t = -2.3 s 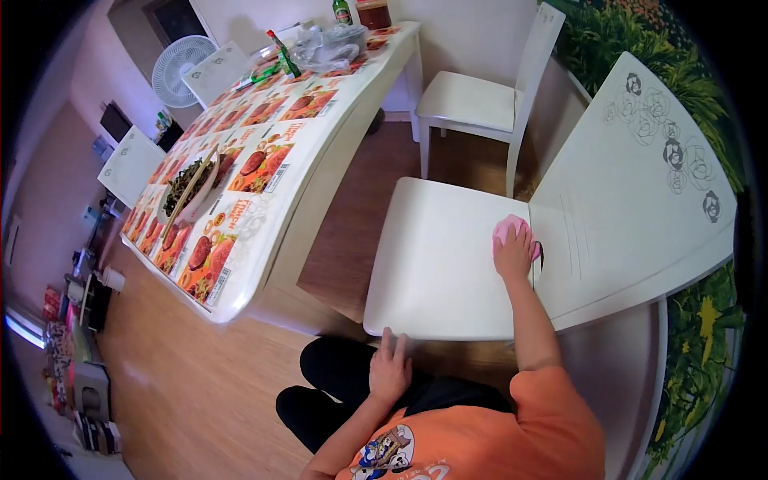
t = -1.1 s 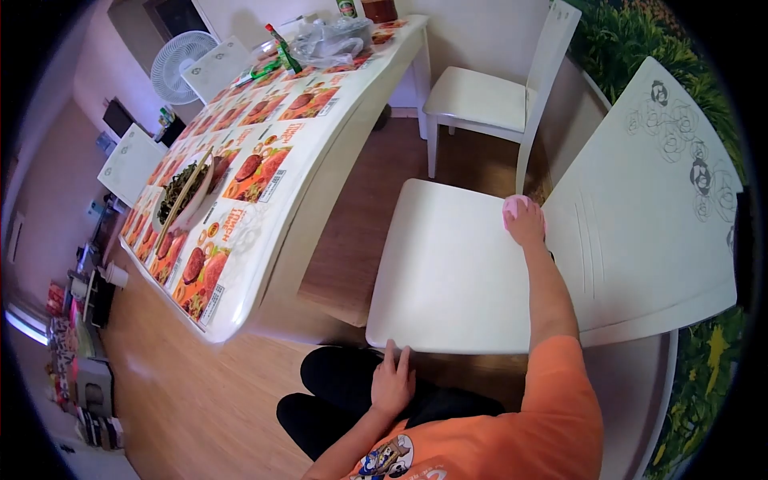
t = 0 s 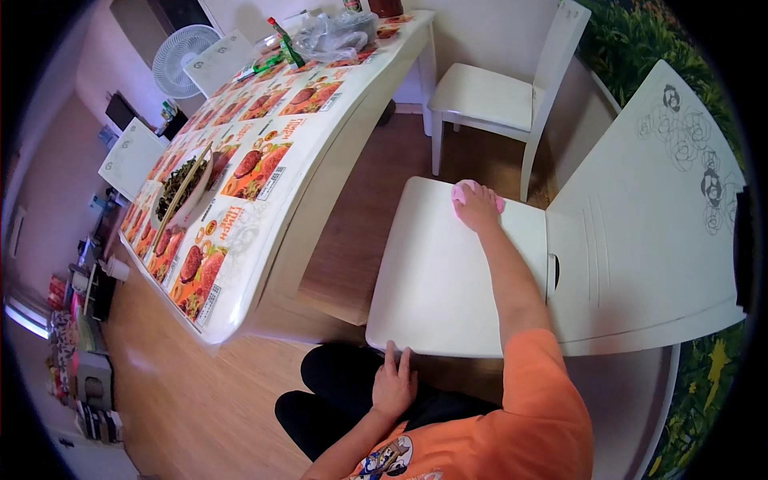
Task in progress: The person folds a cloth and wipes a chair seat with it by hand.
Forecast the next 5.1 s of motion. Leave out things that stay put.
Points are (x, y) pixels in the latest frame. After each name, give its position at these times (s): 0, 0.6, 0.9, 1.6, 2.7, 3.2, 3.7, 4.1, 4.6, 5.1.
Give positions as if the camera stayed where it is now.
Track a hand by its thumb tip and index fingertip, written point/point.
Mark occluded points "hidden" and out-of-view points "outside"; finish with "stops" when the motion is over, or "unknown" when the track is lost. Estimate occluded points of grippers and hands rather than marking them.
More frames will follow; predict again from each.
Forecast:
pink cloth: (475, 198) (466, 216) (466, 270) (418, 315) (448, 327) (418, 304) (474, 325) (440, 306) (481, 323) (460, 316)
right hand: (457, 202)/(464, 186) (448, 229)/(453, 208) (452, 287)/(456, 262) (405, 341)/(401, 312) (434, 355)/(429, 324) (400, 326)/(400, 303) (456, 350)/(456, 319) (423, 329)/(425, 301) (463, 347)/(467, 318) (443, 337)/(449, 309)

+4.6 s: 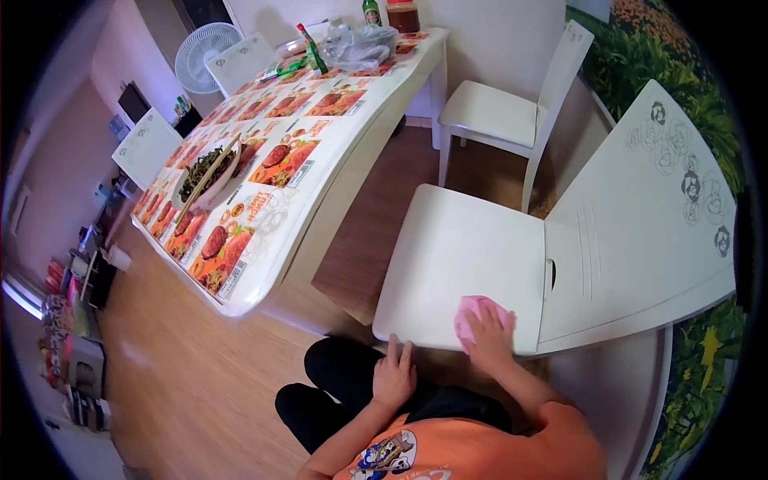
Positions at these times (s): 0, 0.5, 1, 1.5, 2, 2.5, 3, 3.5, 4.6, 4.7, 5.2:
pink cloth: (482, 319) (463, 311) (490, 326) (472, 315) (425, 299) (421, 297) (413, 306) (411, 277) (409, 279) (411, 282) (413, 261)
right hand: (465, 342)/(470, 313) (446, 331)/(453, 304) (470, 347)/(477, 320) (452, 336)/(461, 309) (408, 322)/(409, 297) (404, 319)/(402, 293) (399, 331)/(397, 304) (395, 298)/(395, 274) (393, 299)/(395, 274) (394, 301)/(397, 277) (399, 278)/(403, 254)

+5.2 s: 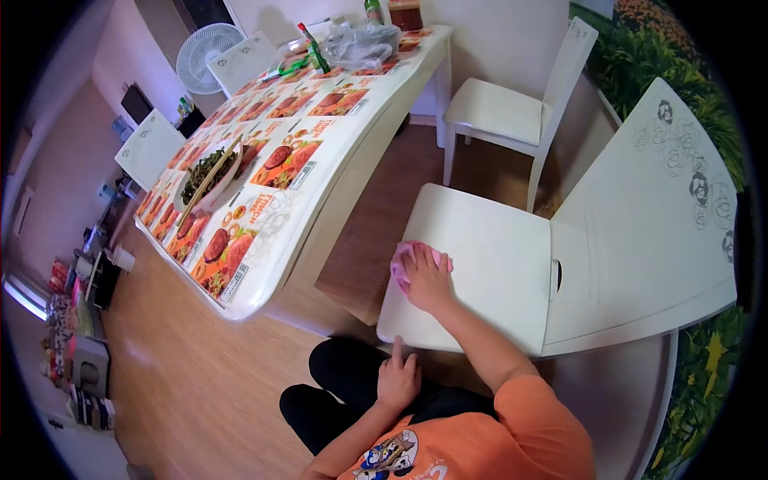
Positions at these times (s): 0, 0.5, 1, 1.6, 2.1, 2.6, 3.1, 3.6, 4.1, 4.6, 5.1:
pink cloth: (418, 262) (417, 275) (418, 262) (424, 245) (424, 272) (423, 244) (425, 250) (434, 233) (438, 234) (458, 247) (481, 257)
right hand: (403, 279)/(407, 255) (401, 295)/(403, 270) (402, 278)/(407, 255) (407, 259)/(413, 235) (406, 292)/(410, 267) (406, 259)/(412, 234) (407, 265)/(413, 242) (415, 247)/(422, 224) (420, 248)/(426, 226) (440, 262)/(447, 240) (462, 272)/(470, 250)

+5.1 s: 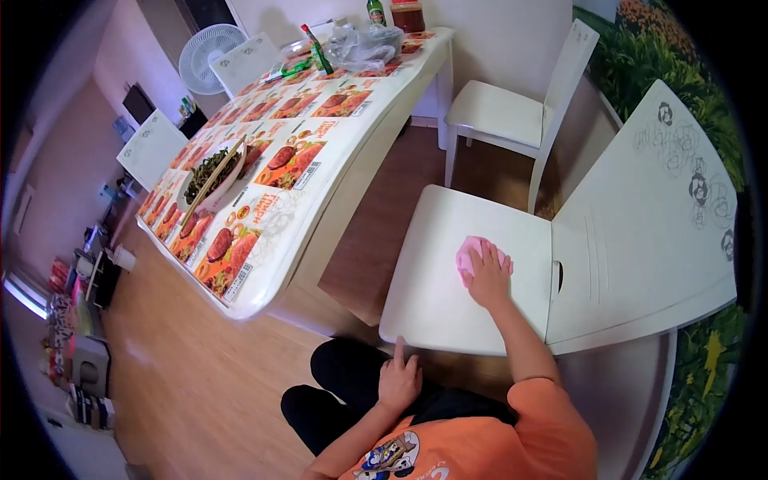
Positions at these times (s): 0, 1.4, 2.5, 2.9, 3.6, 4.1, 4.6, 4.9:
pink cloth: (482, 258) (507, 279) (528, 285) (533, 277) (528, 295) (526, 313) (521, 333) (522, 325)
right hand: (463, 273)/(472, 251) (489, 294)/(501, 271) (511, 290)/(530, 275) (519, 281)/(538, 266) (513, 306)/(531, 287) (510, 327)/(530, 305) (505, 350)/(524, 326) (507, 343)/(526, 319)

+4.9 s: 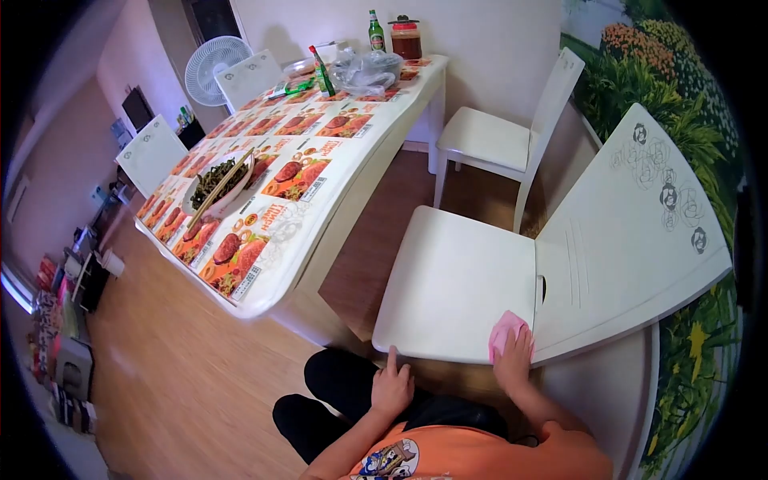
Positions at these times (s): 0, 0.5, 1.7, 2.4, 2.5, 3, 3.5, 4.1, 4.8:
pink cloth: (509, 335) (503, 347) (403, 337) (408, 344) (409, 344) (389, 340) (411, 347) (390, 343) (375, 337)
left hand: (411, 379)/(407, 365) (412, 379)/(408, 365) (410, 377)/(401, 362) (408, 375)/(399, 360) (409, 375)/(400, 358) (403, 374)/(391, 352) (406, 374)/(401, 355) (405, 375)/(396, 353) (402, 374)/(389, 349)
right hand: (495, 352)/(513, 329) (502, 363)/(501, 343) (401, 358)/(392, 339) (414, 366)/(402, 351) (417, 367)/(404, 353) (390, 353)/(382, 336) (417, 367)/(410, 355) (396, 360)/(387, 344) (382, 349)/(371, 335)

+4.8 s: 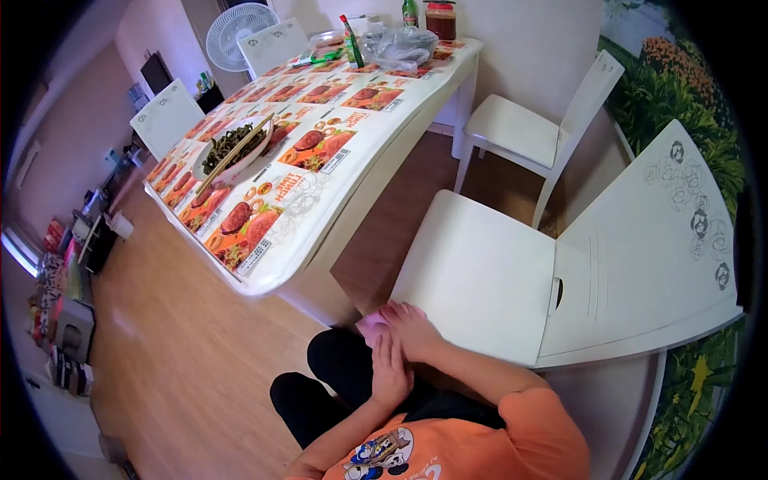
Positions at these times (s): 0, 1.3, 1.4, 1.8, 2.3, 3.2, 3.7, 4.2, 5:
pink cloth: (384, 323) (388, 309) (390, 306) (395, 288) (394, 296) (396, 290) (396, 293) (407, 274) (417, 256)
right hand: (390, 336)/(380, 321) (384, 328)/(382, 308) (388, 320)/(385, 303) (389, 298)/(389, 281) (394, 307)/(385, 297) (387, 303)/(387, 295) (392, 305)/(387, 299) (399, 284)/(393, 277) (403, 264)/(399, 258)

